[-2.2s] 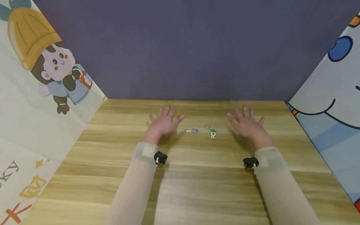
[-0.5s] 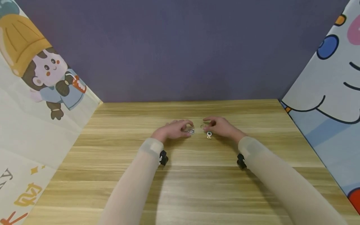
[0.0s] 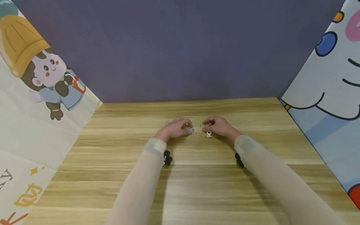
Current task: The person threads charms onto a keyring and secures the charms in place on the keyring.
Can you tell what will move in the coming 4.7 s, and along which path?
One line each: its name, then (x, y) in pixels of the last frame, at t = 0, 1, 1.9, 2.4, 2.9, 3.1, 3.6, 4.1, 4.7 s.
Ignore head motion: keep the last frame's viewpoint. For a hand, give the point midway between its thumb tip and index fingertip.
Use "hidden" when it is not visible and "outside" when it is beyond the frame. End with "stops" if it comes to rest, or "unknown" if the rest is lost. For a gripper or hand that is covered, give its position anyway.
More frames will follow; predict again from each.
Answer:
silver metal key: (191, 130) (190, 130) (190, 122) (185, 118) (190, 118) (190, 120) (195, 125) (196, 129) (198, 133)
keyring with green and white charm: (209, 133) (212, 133) (210, 130) (213, 125) (204, 125) (205, 126) (204, 129) (205, 131) (206, 133)
left hand: (194, 130) (191, 130) (189, 119) (188, 110) (192, 111) (192, 111) (196, 116) (195, 123) (197, 127)
right hand: (204, 127) (206, 128) (211, 123) (207, 116) (197, 115) (198, 116) (198, 119) (199, 126) (199, 129)

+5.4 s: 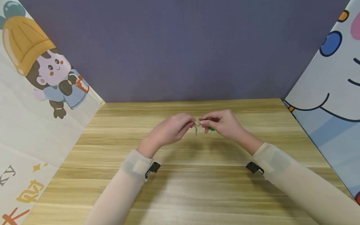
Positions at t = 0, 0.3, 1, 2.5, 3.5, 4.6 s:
keyring with green and white charm: (211, 129) (209, 129) (207, 130) (219, 142) (213, 134) (208, 131)
left hand: (196, 125) (198, 126) (199, 128) (199, 131) (199, 132) (199, 123)
right hand: (202, 122) (202, 123) (203, 124) (211, 133) (206, 129) (201, 124)

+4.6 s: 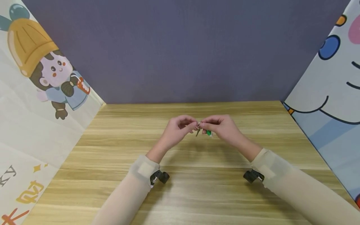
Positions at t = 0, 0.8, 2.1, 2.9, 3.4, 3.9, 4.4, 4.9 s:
keyring with green and white charm: (209, 133) (209, 130) (205, 126) (202, 129) (210, 133) (210, 133) (203, 127) (202, 127)
left hand: (199, 124) (199, 126) (200, 126) (200, 134) (198, 132) (198, 130) (202, 132) (201, 134)
right hand: (202, 125) (201, 122) (202, 125) (202, 132) (201, 130) (201, 127) (204, 128) (203, 131)

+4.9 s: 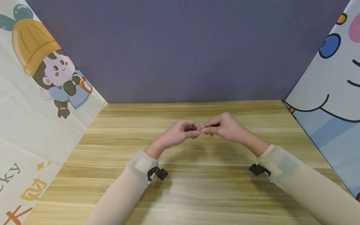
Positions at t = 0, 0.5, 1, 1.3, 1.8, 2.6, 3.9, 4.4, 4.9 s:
keyring with green and white charm: (203, 128) (212, 131) (212, 131) (205, 127) (203, 129) (203, 130) (202, 134) stops

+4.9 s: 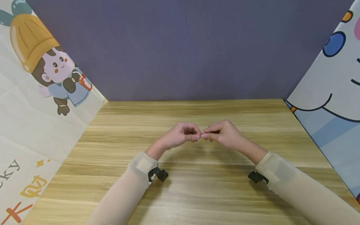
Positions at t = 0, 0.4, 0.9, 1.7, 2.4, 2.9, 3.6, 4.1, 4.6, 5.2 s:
silver metal key: hidden hidden (199, 134) (200, 133) (192, 130) (190, 136) (191, 138) (191, 137) (188, 131) (189, 133)
keyring with green and white charm: (202, 133) (203, 132) (205, 130) (215, 138) (214, 140) (218, 137) (219, 138) (218, 135) (216, 132) (214, 135)
left hand: (202, 139) (201, 137) (201, 135) (203, 132) (199, 134) (199, 139) (197, 143) (195, 141) (192, 134) (193, 135)
right hand: (204, 137) (204, 135) (206, 134) (208, 131) (209, 144) (215, 141) (220, 141) (220, 138) (218, 135) (216, 138)

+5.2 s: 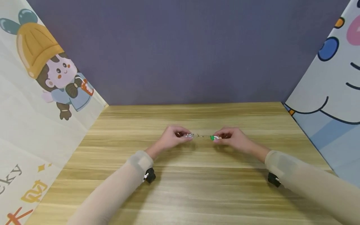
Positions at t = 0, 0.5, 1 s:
silver metal key: (188, 136) (190, 142) (190, 144)
left hand: (193, 138) (194, 144) (193, 147)

